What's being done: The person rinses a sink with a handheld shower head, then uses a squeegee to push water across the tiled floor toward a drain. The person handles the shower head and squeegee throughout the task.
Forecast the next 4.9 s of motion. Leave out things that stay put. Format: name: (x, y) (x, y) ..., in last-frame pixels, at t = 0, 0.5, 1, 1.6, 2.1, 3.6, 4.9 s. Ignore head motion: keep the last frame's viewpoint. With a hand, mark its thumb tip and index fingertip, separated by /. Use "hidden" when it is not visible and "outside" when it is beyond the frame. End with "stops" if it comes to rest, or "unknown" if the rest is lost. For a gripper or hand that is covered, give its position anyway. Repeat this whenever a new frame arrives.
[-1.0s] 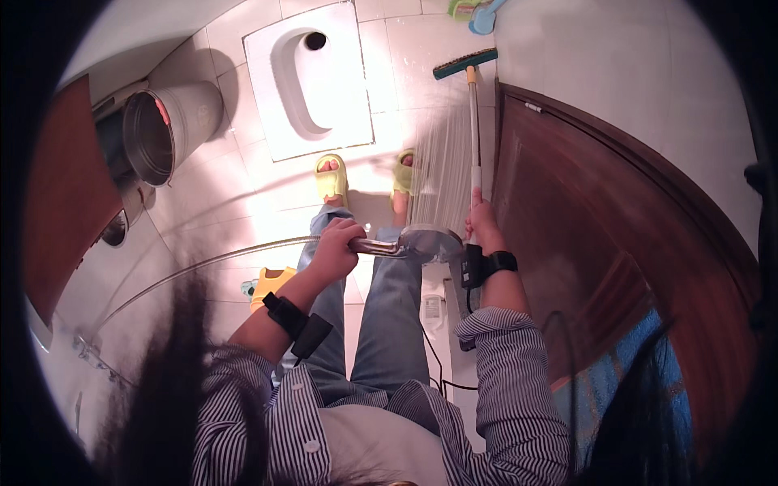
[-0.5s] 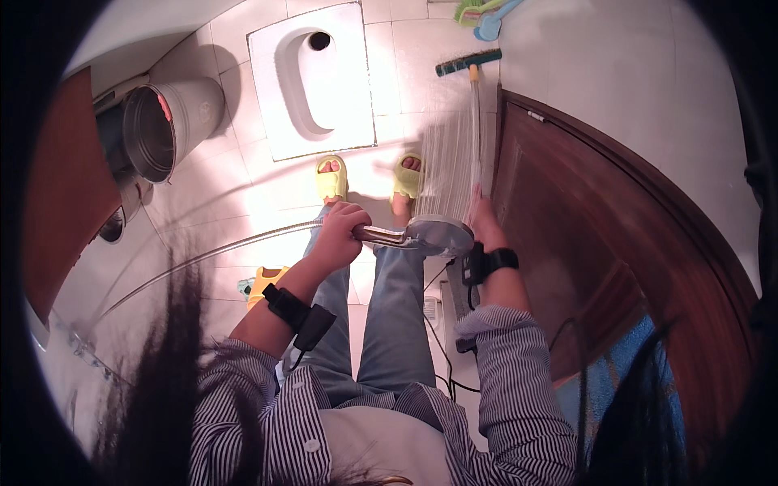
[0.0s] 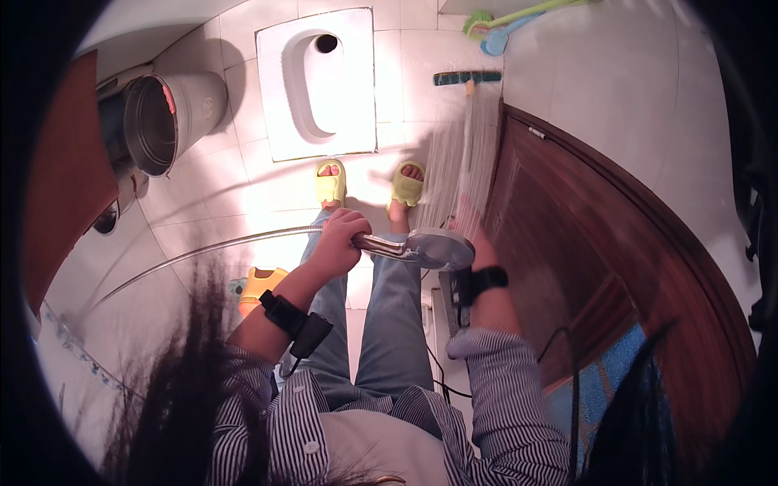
chrome handheld shower head: (428, 248) (415, 226) (412, 205) (400, 197) (373, 189) (342, 143) (287, 227)
long-handled green squeegee brush: (469, 136) (465, 75) (470, 68) (435, 98) (406, 91) (390, 38) (288, 174)
left hand: (359, 242)/(367, 236) (347, 225)/(351, 220) (341, 207)/(344, 199) (333, 207)/(336, 199) (314, 207)/(314, 199) (301, 190)/(298, 182) (288, 274)/(284, 269)
right hand: (469, 202)/(454, 208) (474, 117)/(462, 140) (473, 121)/(458, 143) (442, 161)/(421, 182) (433, 141)/(422, 170) (435, 76)/(447, 105) (333, 214)/(339, 226)

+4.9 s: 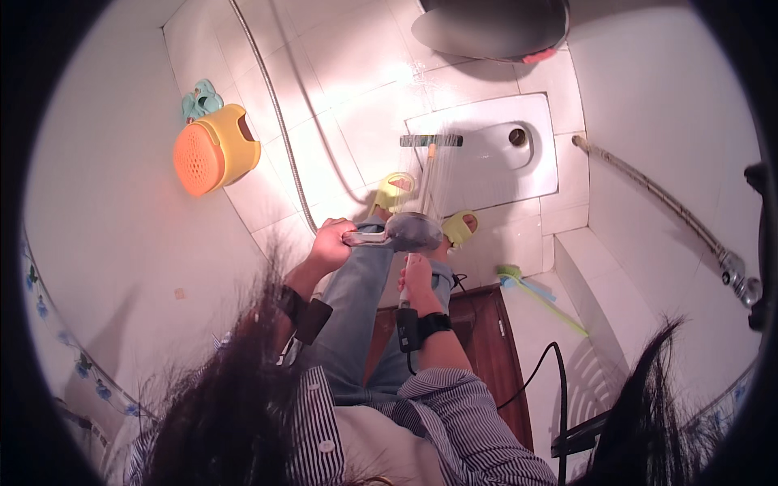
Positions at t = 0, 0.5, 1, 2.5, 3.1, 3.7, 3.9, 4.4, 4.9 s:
chrome handheld shower head: (405, 232) (394, 201) (401, 184) (401, 146) (406, 84) (405, 93) (405, 95) (432, 57) (446, 29)
long-handled green squeegee brush: (428, 182) (512, 125) (576, 87) (445, 114) (458, 87) (490, 40) (489, 68) (492, 79) (476, 17)
gray bucket with red grip: (494, 27) (494, 27) (490, 5) outside stops
left hand: (345, 242)/(352, 239) (330, 221)/(337, 212) (340, 198)/(344, 192) (345, 166)/(345, 156) (356, 120)/(356, 105) (347, 113)/(357, 99) (348, 115)/(357, 99) (391, 89)/(390, 73) (397, 65)/(399, 48)
right hand: (414, 250)/(405, 259) (487, 177)/(490, 189) (582, 122)/(587, 118) (441, 183)/(457, 163) (447, 151)/(457, 143) (478, 88)/(481, 86) (469, 124)/(475, 123) (465, 135)/(468, 138) (467, 72)/(483, 64)

